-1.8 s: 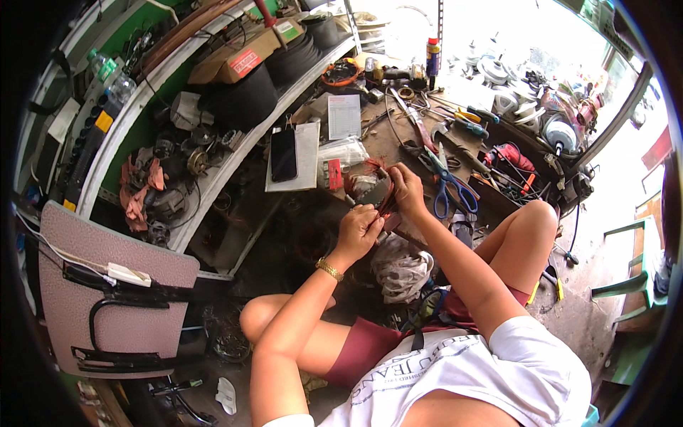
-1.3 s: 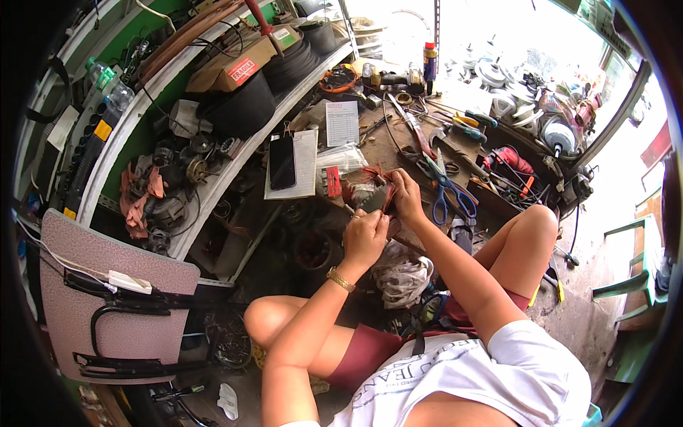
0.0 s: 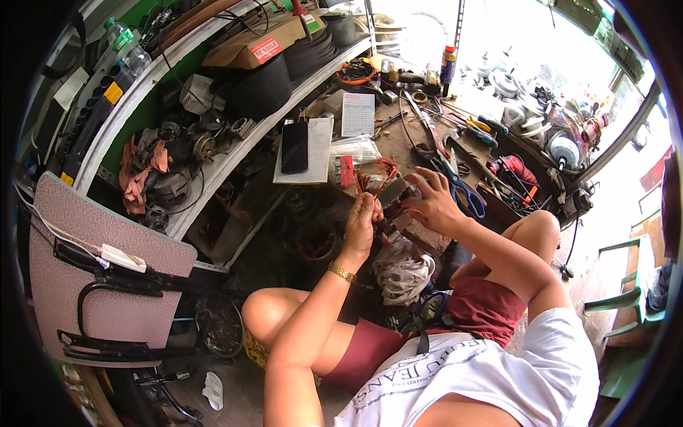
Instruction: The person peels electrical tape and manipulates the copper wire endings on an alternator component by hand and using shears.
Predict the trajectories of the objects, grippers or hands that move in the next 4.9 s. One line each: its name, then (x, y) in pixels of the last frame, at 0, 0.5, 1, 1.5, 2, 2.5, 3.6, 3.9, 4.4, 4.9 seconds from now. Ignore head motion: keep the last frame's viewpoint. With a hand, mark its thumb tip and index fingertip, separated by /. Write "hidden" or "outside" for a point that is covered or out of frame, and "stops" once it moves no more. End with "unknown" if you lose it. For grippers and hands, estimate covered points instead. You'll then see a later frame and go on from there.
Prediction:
left hand: (369, 192)/(373, 211) (370, 192)/(376, 210) (377, 191)/(382, 200) (407, 207)/(399, 210) (399, 210)/(394, 210) (390, 213)/(386, 216) (377, 198)/(382, 206) (384, 196)/(389, 197) (379, 195)/(384, 203) (382, 194)/(386, 204)
right hand: (412, 215)/(404, 204) (406, 213)/(402, 203) (411, 213)/(407, 211) (422, 205)/(419, 193) (411, 203)/(417, 188) (407, 200)/(413, 187) (411, 218)/(402, 207) (414, 218)/(400, 204) (410, 218)/(404, 207) (418, 219)/(403, 208)

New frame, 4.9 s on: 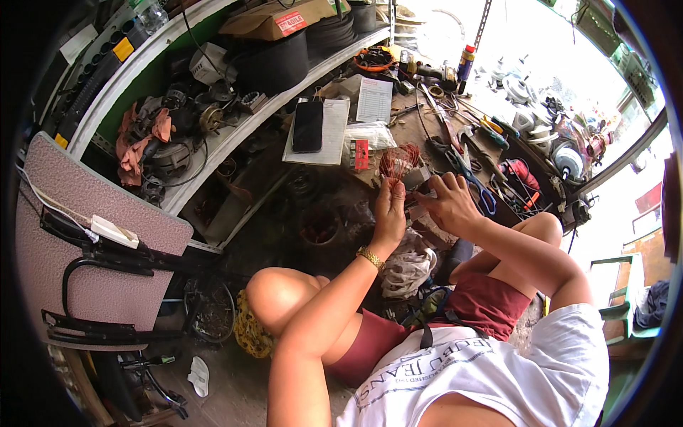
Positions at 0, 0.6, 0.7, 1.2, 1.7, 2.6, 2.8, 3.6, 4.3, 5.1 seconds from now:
bundle of copper wire: (390, 169) hidden hidden hidden hidden (400, 119) (404, 134) (382, 88) (379, 102) (400, 153)
left hand: (400, 181)/(402, 191) (416, 191)/(413, 190) (421, 196)/(419, 192) (422, 191)/(417, 197) (423, 182)/(420, 198) (386, 116)/(376, 145) (391, 134)/(384, 154) (377, 106)/(387, 118) (367, 98)/(376, 112) (397, 157)/(395, 176)
right hand: (430, 210)/(417, 198) (436, 201)/(433, 181) (444, 194)/(445, 176) (434, 194)/(435, 160) (404, 208)/(401, 167) (441, 181)/(438, 154) (430, 138)/(419, 99) (412, 118)/(404, 117) (422, 127)/(419, 120) (431, 155)/(417, 132)

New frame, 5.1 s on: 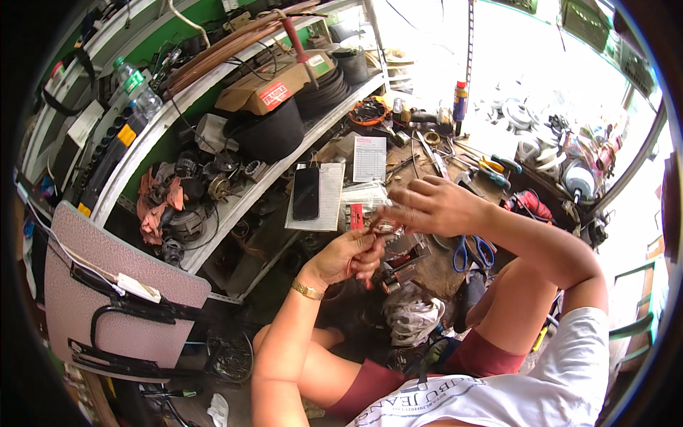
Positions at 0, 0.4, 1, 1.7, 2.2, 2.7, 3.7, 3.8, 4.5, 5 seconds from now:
bundle of copper wire: (376, 227) (387, 231) (378, 224) (364, 210) (374, 217) (372, 223) (360, 226) (359, 225) (334, 218) (375, 232)
left hand: (374, 231)/(374, 249) (389, 245)/(390, 247) (375, 232)/(380, 228) (365, 220)/(368, 231) (362, 228)/(362, 227) (365, 233)/(367, 253) (357, 229)/(368, 222) (356, 230)/(371, 222) (331, 225)/(351, 228) (382, 240)/(371, 225)
right hand: (408, 225)/(389, 207) (399, 229)/(400, 217) (391, 231)/(389, 208) (385, 219)/(371, 188) (396, 195)/(400, 209) (403, 216)/(370, 200) (372, 223)/(380, 249) (371, 223)/(379, 248) (387, 220)/(393, 225) (377, 230)/(384, 227)

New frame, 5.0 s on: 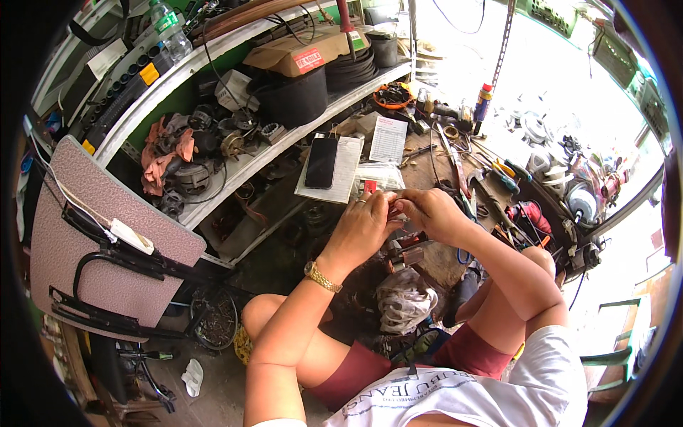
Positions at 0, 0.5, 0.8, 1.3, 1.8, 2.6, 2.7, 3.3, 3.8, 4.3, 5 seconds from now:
bundle of copper wire: (393, 208) (391, 227) (397, 224) (393, 223) (385, 240) hidden hidden hidden hidden hidden hidden
left hand: (398, 217)/(390, 201) (400, 234)/(396, 245) (403, 237)/(400, 215) (393, 228)/(386, 217) (380, 220)/(390, 240) (315, 245)/(308, 246) (318, 246)/(311, 246) (349, 256)/(332, 235) (316, 247)/(310, 239) (343, 256)/(338, 238) (342, 255)/(324, 230)
right hand: (396, 206)/(400, 205) (398, 228)/(400, 225) (402, 209)/(414, 229) (400, 219)/(405, 236) (398, 239)/(401, 235) (431, 172)/(429, 177) (434, 173)/(434, 179) (450, 182)/(448, 189) (452, 189)/(451, 195) stops

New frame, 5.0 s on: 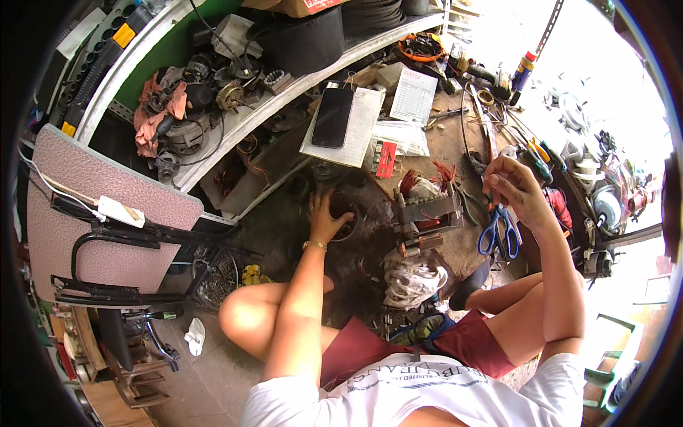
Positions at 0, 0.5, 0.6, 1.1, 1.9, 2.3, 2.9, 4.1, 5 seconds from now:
plastic tub of copper scraps: (339, 219) (341, 217) (337, 220) (340, 222) (323, 222) (337, 218) (339, 218) (306, 207) (332, 214)
left hand: (351, 219)/(333, 190) (347, 219)/(323, 192) (323, 209)/(308, 198) (320, 225)/(318, 219) (299, 239)/(302, 224) (324, 235)/(315, 214) (345, 230)/(339, 207) (286, 226)/(290, 220) (326, 226)/(323, 212)
right hand: (488, 174)/(485, 179) (489, 172)/(487, 176) (490, 168)/(487, 173) (488, 170)/(485, 174) (497, 188)/(494, 189) (494, 184)/(491, 184) (497, 187)/(495, 187) (492, 192)/(490, 190) (495, 192)/(494, 191)

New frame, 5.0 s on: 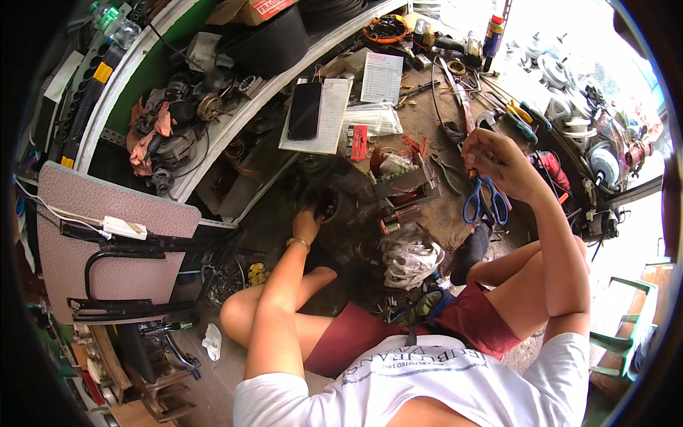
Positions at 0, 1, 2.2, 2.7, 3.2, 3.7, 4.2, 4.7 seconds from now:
blue-handled shears: (483, 193) (483, 193) (483, 193) (483, 179) (451, 234) (436, 231) (432, 232) (437, 231)
left hand: (320, 216)/(316, 202) (331, 191)/(329, 171) (394, 213)/(401, 172) (404, 215)/(410, 166) (405, 214)/(412, 166) (407, 214)/(414, 169) (407, 213)/(412, 168) (410, 205)/(404, 188)
right hand: (466, 157)/(467, 157) (441, 197)/(428, 184) (479, 185)/(485, 160) (492, 184)/(498, 170) (461, 232)/(468, 212) (444, 229)/(460, 222) (437, 238)/(446, 224) (441, 239)/(452, 224)

